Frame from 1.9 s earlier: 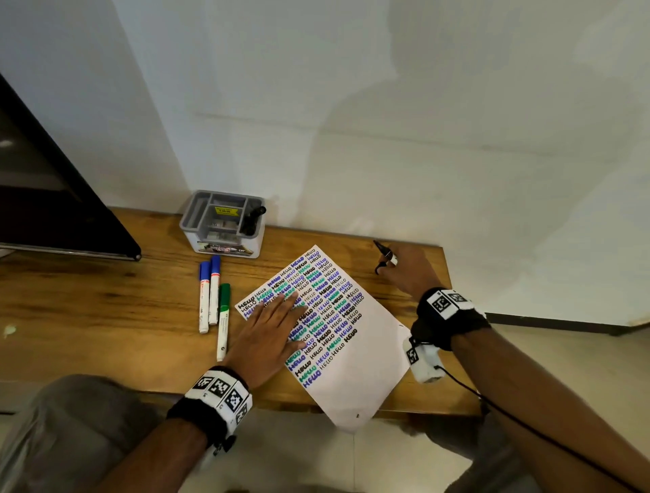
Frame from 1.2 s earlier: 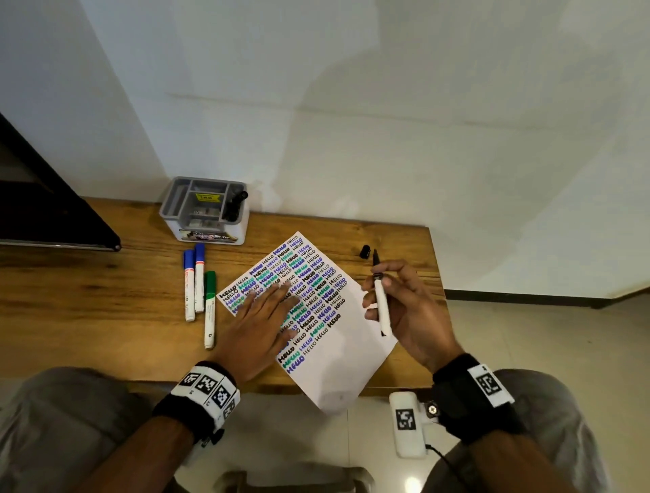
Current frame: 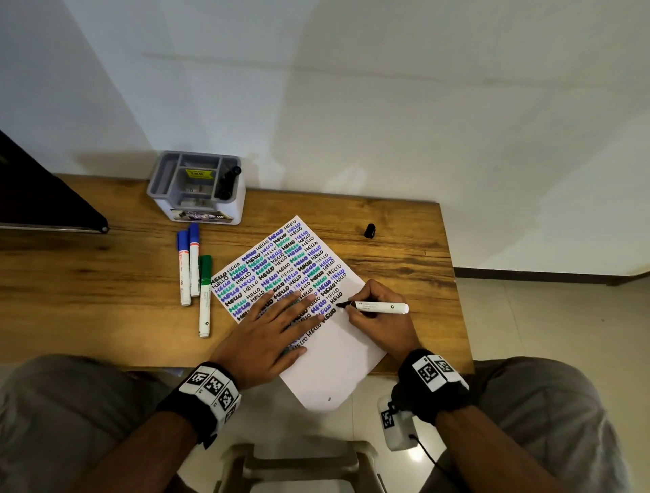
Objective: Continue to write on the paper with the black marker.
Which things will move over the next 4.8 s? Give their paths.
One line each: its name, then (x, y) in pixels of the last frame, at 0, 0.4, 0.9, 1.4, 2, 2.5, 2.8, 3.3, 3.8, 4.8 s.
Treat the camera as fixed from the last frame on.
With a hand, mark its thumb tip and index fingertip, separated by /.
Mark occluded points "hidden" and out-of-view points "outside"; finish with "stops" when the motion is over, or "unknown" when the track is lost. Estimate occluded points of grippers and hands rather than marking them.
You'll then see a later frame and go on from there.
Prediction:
white marker with black tip: (376, 307) (374, 308) (375, 308) (378, 306) (379, 304) (380, 306) (380, 303) (384, 305) (405, 283) (380, 270)
black marker cap: (370, 231) (370, 231) (370, 231) (370, 231) (370, 231) (370, 231) (370, 231) (370, 231) (370, 231) (343, 282)
right hand: (349, 308)/(356, 305) (347, 309)/(354, 304) (349, 309)/(356, 305) (351, 306)/(359, 304) (353, 305)/(361, 305) (353, 307)/(363, 307) (353, 305)/(363, 305) (355, 305)/(367, 305) (376, 280)/(381, 284) (349, 281)/(361, 257)

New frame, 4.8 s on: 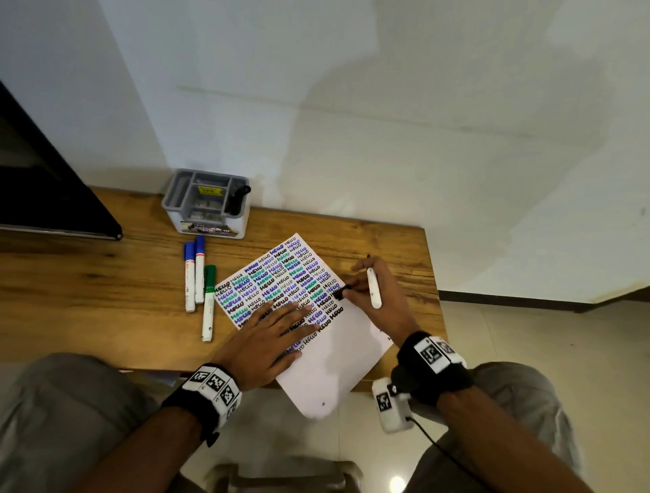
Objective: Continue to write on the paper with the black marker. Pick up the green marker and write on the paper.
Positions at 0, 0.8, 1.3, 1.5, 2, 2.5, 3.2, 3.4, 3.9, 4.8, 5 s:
white marker with black tip: (373, 284) (338, 297) (330, 298) (316, 303) (308, 309) (284, 304) (251, 180) (246, 178) (235, 196) (238, 203) (238, 203)
black marker cap: (339, 294) (264, 314) (264, 311) (265, 313) (265, 309) (247, 298) (265, 166) (259, 162) (246, 195) hidden hidden
left hand: (300, 353)/(315, 325) (263, 325)/(262, 306) (262, 320)/(264, 302) (261, 321)/(261, 304) (254, 312)/(257, 300) (241, 303)/(242, 291) (203, 268)/(208, 266) (203, 268)/(208, 266) (200, 267)/(207, 265) (192, 269)/(199, 260) (196, 282)/(199, 267)
right hand: (345, 293)/(356, 271) (312, 288)/(296, 278) (300, 299)/(302, 297) (284, 310)/(291, 306) (296, 319)/(291, 301) (271, 299)/(274, 320) (248, 180)/(240, 173) (241, 179)/(234, 175) (237, 203)/(230, 186) (247, 213)/(247, 205) (227, 278)/(231, 279)

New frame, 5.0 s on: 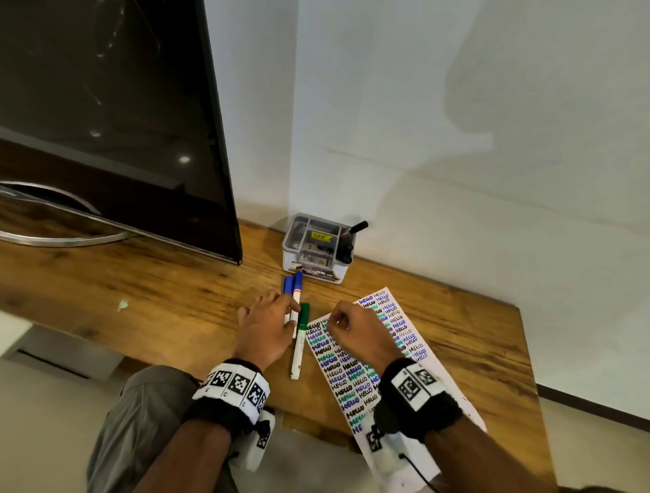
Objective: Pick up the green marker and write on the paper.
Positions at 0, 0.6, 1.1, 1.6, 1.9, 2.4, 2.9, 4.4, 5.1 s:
white marker with green tip: (300, 343) (314, 336) (376, 357) (383, 353) (388, 353) (422, 345) (473, 332) (468, 379) (463, 381)
green marker cap: (304, 314) (313, 308) (350, 339) (364, 345) (361, 339) (380, 343) (450, 345) (455, 343) (455, 343)
left hand: (295, 317)/(301, 304) (298, 304)/(298, 296) (345, 327)/(344, 331) (361, 335)/(355, 344) (357, 329)/(352, 337) (373, 337)/(376, 322) (373, 392)/(392, 359) (373, 414)/(395, 368) (371, 418)/(393, 368)
right hand: (327, 322)/(329, 323) (302, 338)/(318, 348) (367, 362)/(374, 352) (357, 350)/(369, 350) (355, 347)/(376, 357) (383, 333)/(381, 339) (449, 331)/(457, 329) (424, 373)/(428, 373) (419, 377)/(425, 378)

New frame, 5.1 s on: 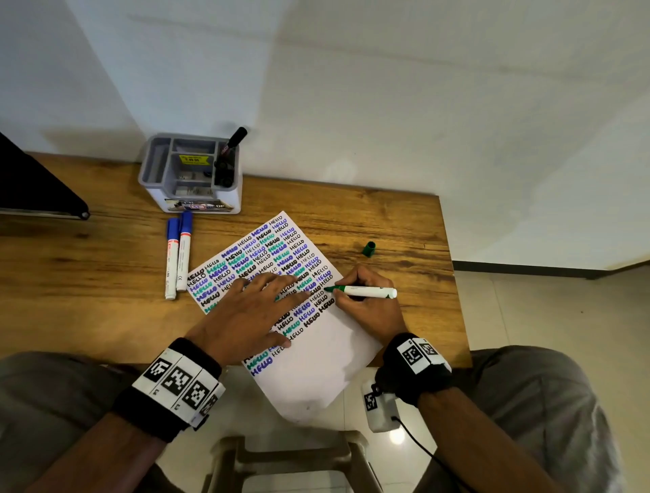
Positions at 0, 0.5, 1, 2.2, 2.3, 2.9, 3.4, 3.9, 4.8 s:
white marker with green tip: (363, 291) (363, 292) (365, 291) (368, 288) (368, 289) (372, 288) (373, 287) (412, 261) (336, 268)
green marker cap: (369, 249) (369, 249) (369, 249) (369, 249) (369, 249) (369, 249) (369, 249) (369, 249) (291, 272)
left hand: (290, 345)/(307, 290) (294, 339)/(311, 286) (294, 341)/(310, 287) (293, 341)/(310, 288) (293, 342)/(309, 287) (294, 341)/(310, 287) (294, 341)/(311, 286) (294, 339)/(311, 286) (295, 287)/(293, 263)
right hand: (336, 292)/(342, 292) (336, 294)/(343, 294) (337, 292)/(345, 292) (340, 289)/(349, 289) (339, 289)/(348, 290) (344, 287)/(353, 290) (345, 286)/(357, 290) (385, 251)/(383, 253) (293, 275)/(307, 245)

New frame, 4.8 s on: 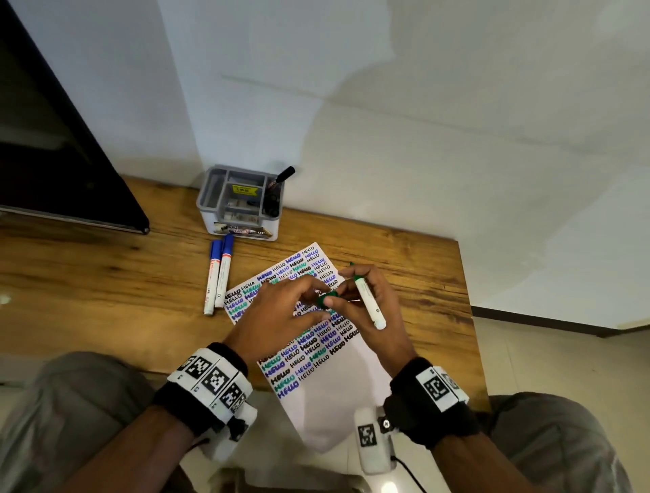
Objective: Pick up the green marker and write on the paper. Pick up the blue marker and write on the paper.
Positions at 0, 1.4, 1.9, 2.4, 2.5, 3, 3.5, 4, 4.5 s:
white marker with green tip: (368, 300) (344, 287) (332, 301) (292, 227) (269, 196) (211, 192) stops
green marker cap: (325, 300) (306, 280) (302, 288) (297, 196) (289, 178) (212, 184) stops
white marker with blue tip: (223, 271) (223, 271) (223, 271) (223, 271) (223, 271) (223, 271) (223, 271) (225, 269) (277, 291)
blue marker cap: (229, 244) (229, 244) (229, 244) (229, 244) (229, 244) (229, 244) (229, 244) (229, 242) (257, 277)
left hand: (330, 314)/(330, 291) (308, 291)/(310, 273) (303, 296)/(306, 283) (231, 258)/(229, 246) (223, 266)/(222, 256) (207, 263)/(207, 255) (205, 269)/(211, 257) (207, 268)/(212, 254) (251, 257)/(259, 265)
right hand: (330, 302)/(344, 276) (344, 295)/(344, 282) (331, 295)/(327, 313) (284, 227)/(287, 222) (268, 199)/(266, 192) (211, 198)/(203, 191) (223, 266)/(232, 270) (204, 263)/(227, 279) (279, 309)/(290, 299)

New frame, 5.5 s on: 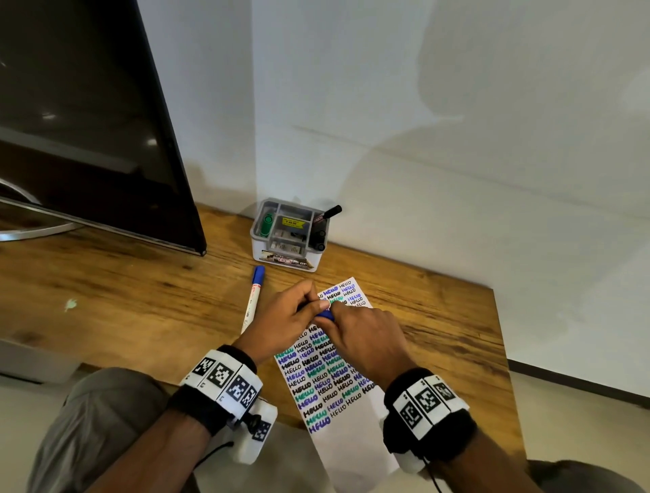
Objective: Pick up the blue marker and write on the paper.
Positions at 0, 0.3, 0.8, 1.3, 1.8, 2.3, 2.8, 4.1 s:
white marker with blue tip: (332, 317) (338, 314) (369, 311) (422, 314) (441, 337) (452, 357) (420, 369) (419, 371)
blue marker cap: (323, 313) (317, 308) (337, 319) (413, 319) stops
left hand: (326, 301)/(315, 312) (321, 296)/(311, 307) (336, 307)/(341, 297) (356, 378)/(372, 351) (346, 382)/(369, 347) (355, 392)/(381, 366) (353, 394)/(382, 368) (347, 397)/(380, 369)
right hand: (314, 317)/(334, 322) (316, 320)/(342, 324) (344, 312)/(345, 313) (408, 318)/(416, 312) (445, 319)/(450, 299) (428, 347)/(422, 353) (397, 366)/(404, 366) (397, 367)/(403, 368)

